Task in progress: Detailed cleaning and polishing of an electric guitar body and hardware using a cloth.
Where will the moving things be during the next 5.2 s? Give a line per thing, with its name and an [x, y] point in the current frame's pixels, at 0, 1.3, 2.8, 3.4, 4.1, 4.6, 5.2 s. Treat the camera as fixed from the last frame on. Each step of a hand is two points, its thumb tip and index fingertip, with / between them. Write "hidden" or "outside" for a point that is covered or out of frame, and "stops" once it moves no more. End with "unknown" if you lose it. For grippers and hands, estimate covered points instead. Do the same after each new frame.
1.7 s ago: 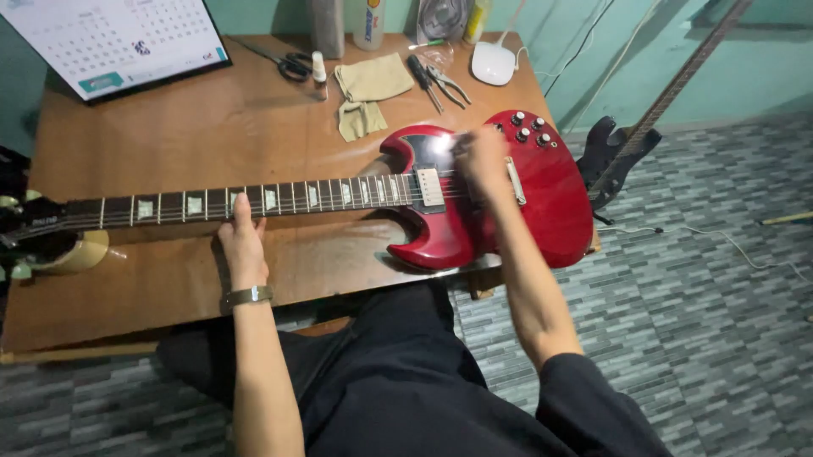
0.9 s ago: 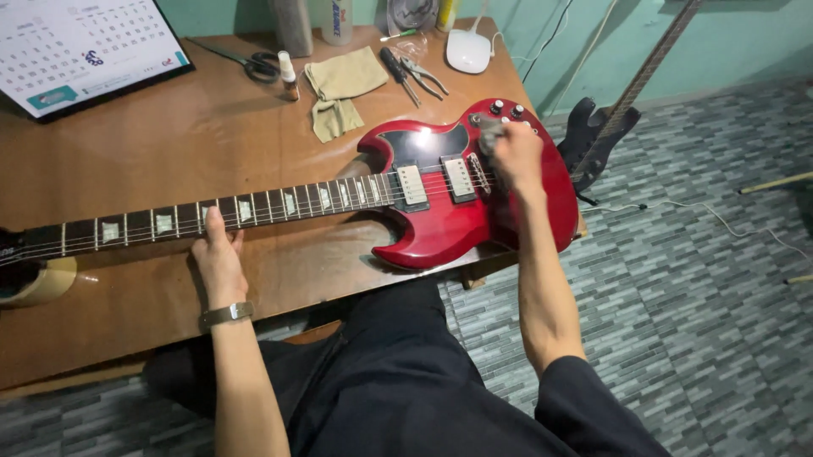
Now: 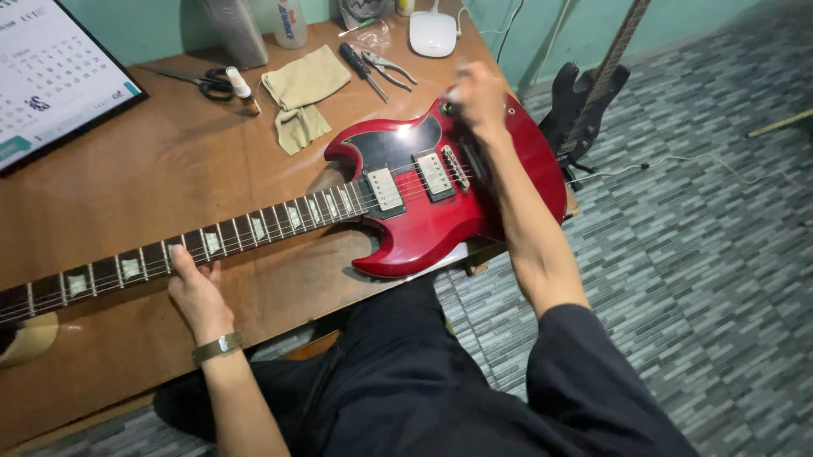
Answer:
small white polishing cloth: [453, 95] [519, 84] [490, 100] [464, 100] [471, 91] [465, 89] [479, 59]
left hand: [172, 250]/[197, 263] [169, 243]/[191, 249] [172, 251]/[194, 252] [176, 251]/[196, 251] [176, 253]/[198, 253] [174, 252]/[198, 253] [172, 253]/[213, 278]
right hand: [464, 82]/[457, 72] [524, 77]/[529, 90] [489, 102]/[497, 105] [467, 103]/[473, 102] [474, 93]/[483, 103] [466, 96]/[479, 94] [479, 62]/[490, 80]

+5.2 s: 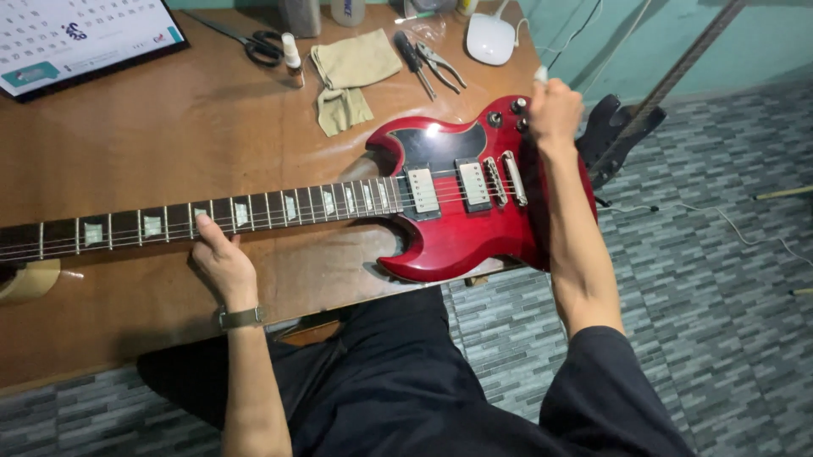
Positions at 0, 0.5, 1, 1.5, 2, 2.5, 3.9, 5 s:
small white polishing cloth: [540, 76] [544, 70] [513, 97] [514, 100] [524, 106] [520, 104] [543, 108] [539, 103]
left hand: [198, 218]/[232, 250] [197, 215]/[235, 237] [195, 215]/[224, 220] [197, 218]/[227, 223] [199, 218]/[229, 224] [198, 216]/[232, 227] [195, 219]/[222, 220] [195, 222]/[220, 218]
right hand: [539, 79]/[545, 100] [552, 57]/[553, 77] [505, 90]/[528, 102] [516, 102]/[512, 96] [521, 102]/[523, 89] [524, 108]/[517, 99] [544, 117]/[540, 100] [543, 96]/[545, 96]

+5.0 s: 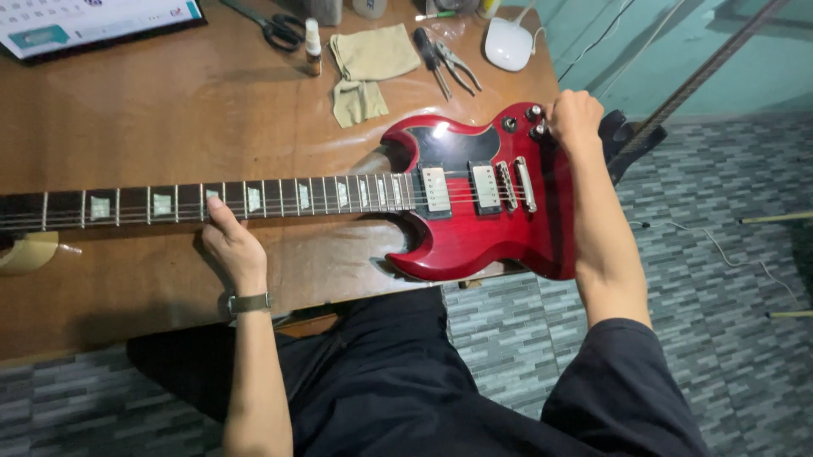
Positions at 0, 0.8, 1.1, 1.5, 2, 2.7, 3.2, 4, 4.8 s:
small white polishing cloth: [550, 116] [546, 117] [559, 109] [543, 118] [563, 105] [552, 100] [557, 107] [602, 85] [548, 125]
left hand: [209, 207]/[232, 205] [211, 205]/[233, 209] [212, 206]/[233, 208] [211, 204]/[235, 208] [212, 209]/[236, 207] [212, 208]/[234, 210] [210, 204]/[244, 212] [213, 200]/[245, 233] [212, 207]/[243, 212]
right hand: [555, 110]/[557, 110] [551, 115]/[549, 110] [566, 104]/[569, 97] [549, 116]/[547, 108] [581, 105]/[577, 108] [561, 108]/[560, 109] [558, 107]/[561, 107] [605, 92]/[611, 94] [572, 101]/[588, 82]

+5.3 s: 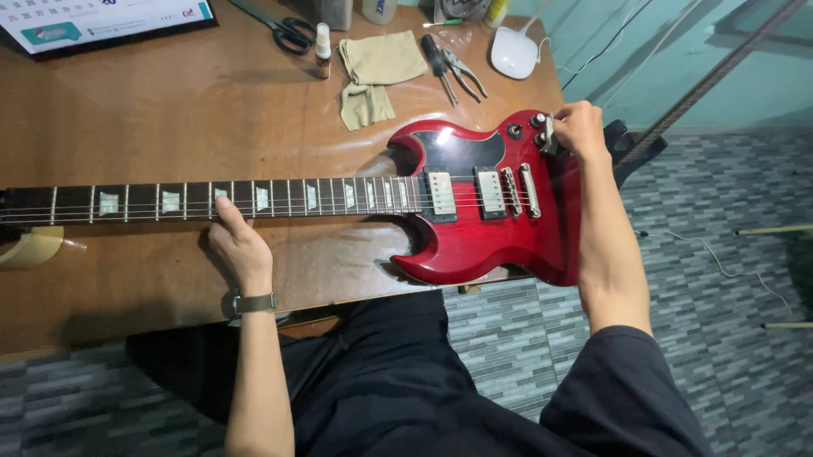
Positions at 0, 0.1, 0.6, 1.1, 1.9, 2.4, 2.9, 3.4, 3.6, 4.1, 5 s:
small white polishing cloth: [549, 131] [549, 125] [554, 117] [579, 112] [569, 142] [557, 143] [550, 120] [547, 142] [535, 132] [535, 128] [548, 121]
left hand: [219, 204]/[244, 210] [218, 203]/[247, 212] [221, 202]/[257, 219] [220, 202]/[253, 218] [219, 207]/[244, 210] [220, 206]/[245, 208] [218, 203]/[243, 206] [220, 205]/[251, 214] stops
right hand: [556, 122]/[553, 118] [559, 119]/[557, 116] [563, 124]/[566, 114] [589, 107]/[588, 106] [582, 129]/[583, 136] [564, 133]/[565, 133] [557, 117]/[559, 116] [556, 142]/[552, 126] [544, 136]/[543, 132] [550, 122]/[545, 112] [555, 143]/[552, 143]

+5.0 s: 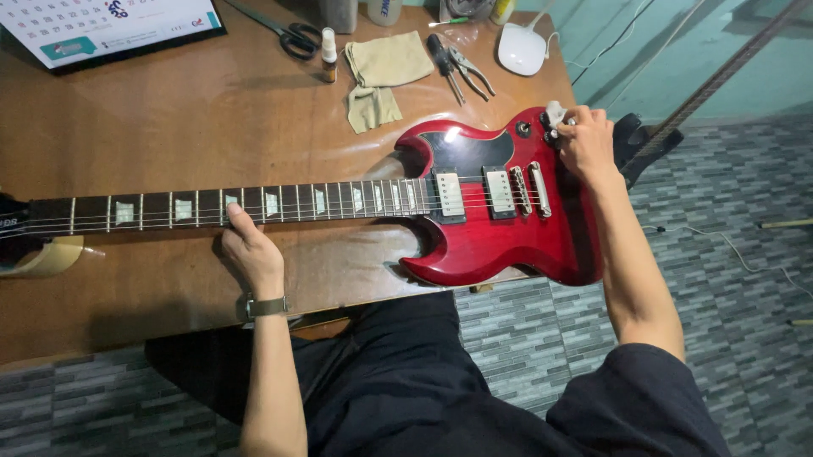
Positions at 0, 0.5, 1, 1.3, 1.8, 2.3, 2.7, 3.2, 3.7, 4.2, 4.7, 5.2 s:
small white polishing cloth: [555, 117] [610, 126] [557, 114] [571, 106] [569, 131] [545, 122] [551, 117] [531, 108] [517, 134] [548, 163] [586, 155] [567, 126]
left hand: [230, 209]/[259, 218] [229, 215]/[250, 214] [229, 212]/[250, 211] [227, 213]/[250, 214] [230, 214]/[252, 216] [229, 214]/[251, 216] [230, 214]/[252, 215] [231, 210]/[262, 238] [232, 210]/[253, 212] stops
right hand: [563, 139]/[559, 139] [613, 131]/[616, 127] [566, 129]/[561, 119] [577, 108]/[595, 103] [577, 142]/[563, 135] [552, 126]/[548, 118] [537, 139]/[533, 132] [535, 112]/[525, 109] [528, 147]/[519, 145] [555, 174]/[549, 170] [587, 164]/[584, 162] [566, 139]/[562, 134]

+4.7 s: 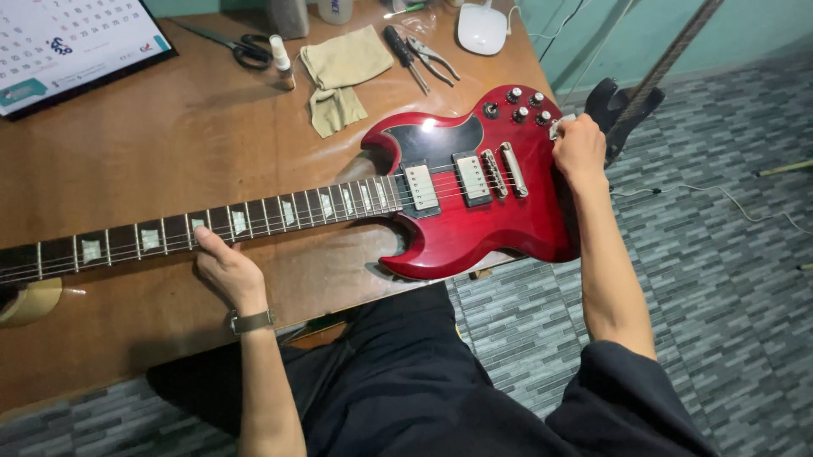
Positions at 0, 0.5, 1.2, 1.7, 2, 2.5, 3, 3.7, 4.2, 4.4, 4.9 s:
small white polishing cloth: [560, 126] [535, 99] [501, 79] [513, 101] [526, 103] [556, 97] [556, 102] [551, 102] [556, 109] [554, 108] [565, 145]
left hand: [198, 234]/[218, 230] [201, 236]/[221, 232] [199, 229]/[237, 246] [203, 232]/[227, 232] [201, 234]/[226, 233] [200, 232]/[232, 246] [200, 235]/[222, 233] stops
right hand: [562, 135]/[559, 133] [537, 112]/[532, 108] [514, 87]/[502, 89] [517, 96]/[517, 89] [537, 114]/[530, 107] [576, 95]/[578, 93] [567, 116]/[548, 103] [546, 109]/[548, 97] [558, 121]/[564, 107] [558, 115]/[561, 112] [571, 134]/[572, 127]

